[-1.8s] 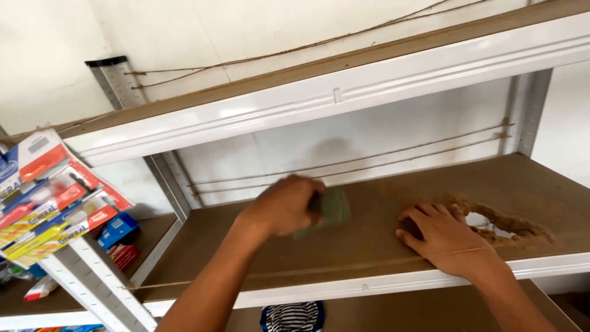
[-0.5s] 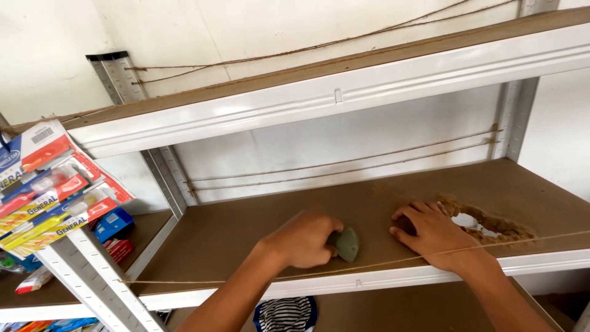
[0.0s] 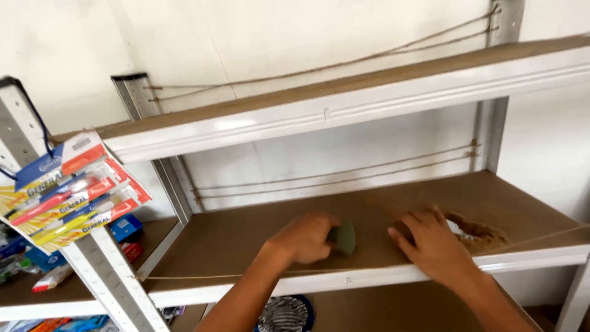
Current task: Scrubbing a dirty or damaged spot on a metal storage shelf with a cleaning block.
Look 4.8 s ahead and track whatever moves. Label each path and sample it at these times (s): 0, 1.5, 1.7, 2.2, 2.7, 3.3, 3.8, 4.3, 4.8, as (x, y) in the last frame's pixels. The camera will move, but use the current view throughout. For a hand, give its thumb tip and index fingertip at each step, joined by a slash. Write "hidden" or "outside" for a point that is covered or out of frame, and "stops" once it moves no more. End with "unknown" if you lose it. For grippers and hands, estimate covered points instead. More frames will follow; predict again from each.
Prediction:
green cleaning sponge block: (343, 238) (339, 190) (324, 183) (356, 215) (333, 205) (332, 215) (282, 219) (373, 235) (346, 224)
left hand: (326, 249)/(335, 238) (327, 197)/(332, 187) (316, 194)/(315, 174) (338, 221)/(359, 209) (321, 215)/(329, 195) (322, 226)/(326, 203) (283, 237)/(275, 212) (363, 249)/(355, 247) (334, 233)/(331, 225)
right hand: (393, 237)/(399, 226) outside (589, 185)/(571, 191) (580, 178)/(582, 169) (585, 186)/(583, 173) (576, 191)/(566, 187) unknown

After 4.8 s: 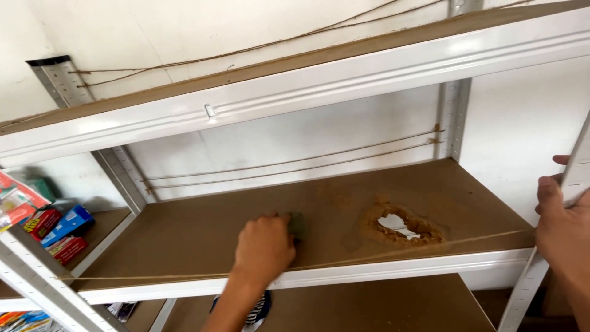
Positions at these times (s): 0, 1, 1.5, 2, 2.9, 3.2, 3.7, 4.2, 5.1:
green cleaning sponge block: (296, 227) (360, 235) (402, 249) (417, 244) (266, 190) (296, 169) (304, 178) (327, 174) (348, 179)
left hand: (282, 237)/(281, 228) (339, 250)/(352, 230) (390, 262)/(394, 248) (410, 256)/(410, 239) (252, 197)/(248, 197) (288, 180)/(289, 164) (292, 190)/(289, 191) (318, 185)/(321, 169) (338, 190)/(342, 172)
right hand: (553, 175)/(558, 163) (540, 177)/(555, 164) (545, 178)/(557, 164) (544, 183)/(556, 163) (549, 186)/(557, 169) (556, 184)/(562, 168) (550, 186)/(556, 170) (547, 187)/(561, 171) (542, 196)/(556, 172)

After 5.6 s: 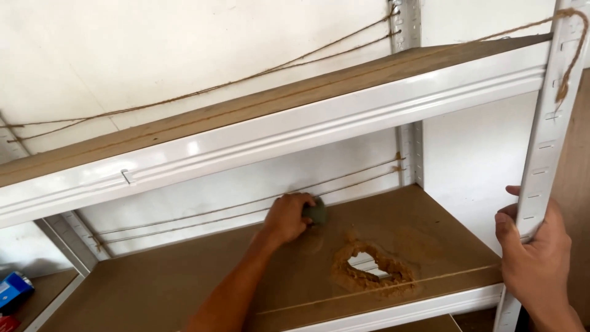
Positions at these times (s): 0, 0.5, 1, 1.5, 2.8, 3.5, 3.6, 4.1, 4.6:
green cleaning sponge block: (315, 212) (340, 220) (334, 203) (335, 215) (318, 207) (315, 244) (316, 232) (262, 227) (278, 229)
left hand: (303, 223)/(310, 207) (324, 221)/(340, 210) (317, 210)/(332, 194) (318, 222)/(333, 205) (308, 216)/(311, 196) (286, 246)/(312, 235) (298, 240)/(313, 221) (253, 236)/(246, 224) (267, 242)/(267, 220)

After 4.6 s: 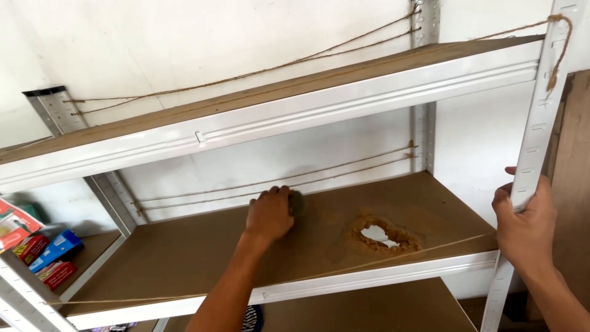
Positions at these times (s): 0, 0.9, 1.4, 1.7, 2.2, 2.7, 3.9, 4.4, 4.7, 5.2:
green cleaning sponge block: (295, 203) (336, 204) (322, 236) (318, 212) (318, 210) (267, 310) (275, 208) (292, 216) (335, 245) (274, 244)
length of brown twine: (290, 280) (290, 280) (290, 280) (290, 280) (290, 280) (291, 247) (304, 266) (304, 266) (297, 265) (304, 263)
left hand: (284, 213)/(285, 195) (321, 211)/(331, 195) (302, 249)/(319, 229) (309, 222)/(315, 205) (311, 230)/(307, 202) (267, 331)/(256, 310) (269, 224)/(274, 203) (283, 231)/(290, 210) (322, 263)/(334, 241) (278, 263)/(272, 236)
right hand: (502, 195)/(509, 171) (503, 197)/(509, 174) (505, 198)/(511, 173) (504, 195)/(512, 169) (499, 202)/(569, 166) (384, 232)/(392, 233) (384, 260)/(386, 256) (387, 263)/(376, 255) (389, 261)/(381, 255) (403, 254)/(395, 249)

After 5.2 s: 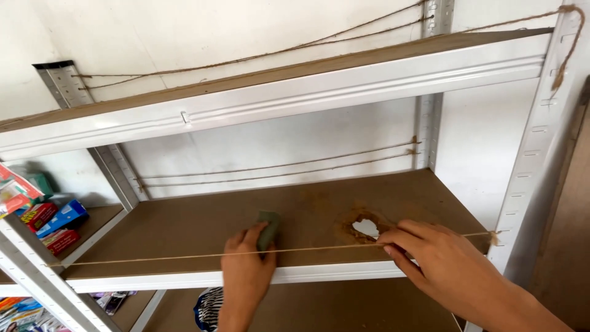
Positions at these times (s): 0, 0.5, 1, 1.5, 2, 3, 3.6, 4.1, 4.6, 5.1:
green cleaning sponge block: (266, 231) (405, 268) (314, 278) (395, 283) (352, 270) (354, 179) (375, 177) (398, 175) (425, 165) (441, 200)
length of brown twine: (281, 250) (286, 250) (286, 246) (288, 243) (290, 259) stops
left hand: (268, 249)/(265, 223) (404, 298)/(407, 258) (332, 296)/(316, 279) (413, 304)/(400, 284) (335, 287)/(317, 254) (335, 186)/(346, 167) (361, 189)/(371, 165) (384, 184)/(394, 167) (406, 170)/(414, 158) (414, 197)/(437, 191)
right hand: (392, 251)/(385, 246) (421, 245)/(423, 243) (444, 220)/(448, 217) (446, 216)/(448, 215) (458, 281)/(451, 247) (532, 204)/(493, 211) (534, 203)/(493, 211) (530, 203)/(490, 211) stops

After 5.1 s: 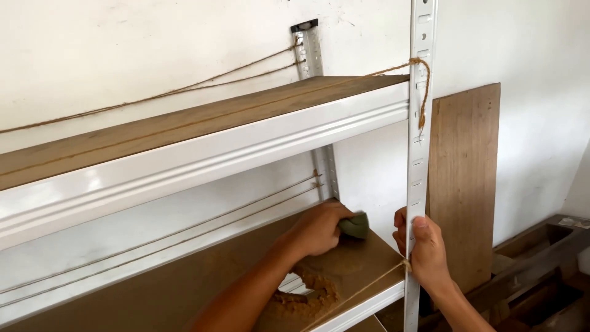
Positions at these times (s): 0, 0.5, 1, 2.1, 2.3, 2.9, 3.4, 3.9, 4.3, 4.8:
green cleaning sponge block: (354, 226) (252, 227) (310, 211) (266, 219) (251, 220) (280, 219) (314, 222) (320, 222) (291, 221) (342, 189)
left hand: (330, 230)/(348, 217) (239, 244)/(239, 217) (288, 228)/(301, 197) (173, 327)/(151, 323) (179, 327)/(163, 324) (172, 331)/(159, 329) (171, 329)/(161, 331) (170, 329)/(161, 330) (169, 330)/(160, 330) (177, 326)/(165, 328)
right hand: (423, 214)/(395, 228) (430, 214)/(400, 224) (441, 198)/(402, 226) (287, 218)/(258, 204) (271, 218)/(243, 208) (300, 216)/(276, 206) (327, 211)/(302, 217) (335, 208)/(309, 218) (311, 218)/(287, 211) (360, 197)/(336, 181)

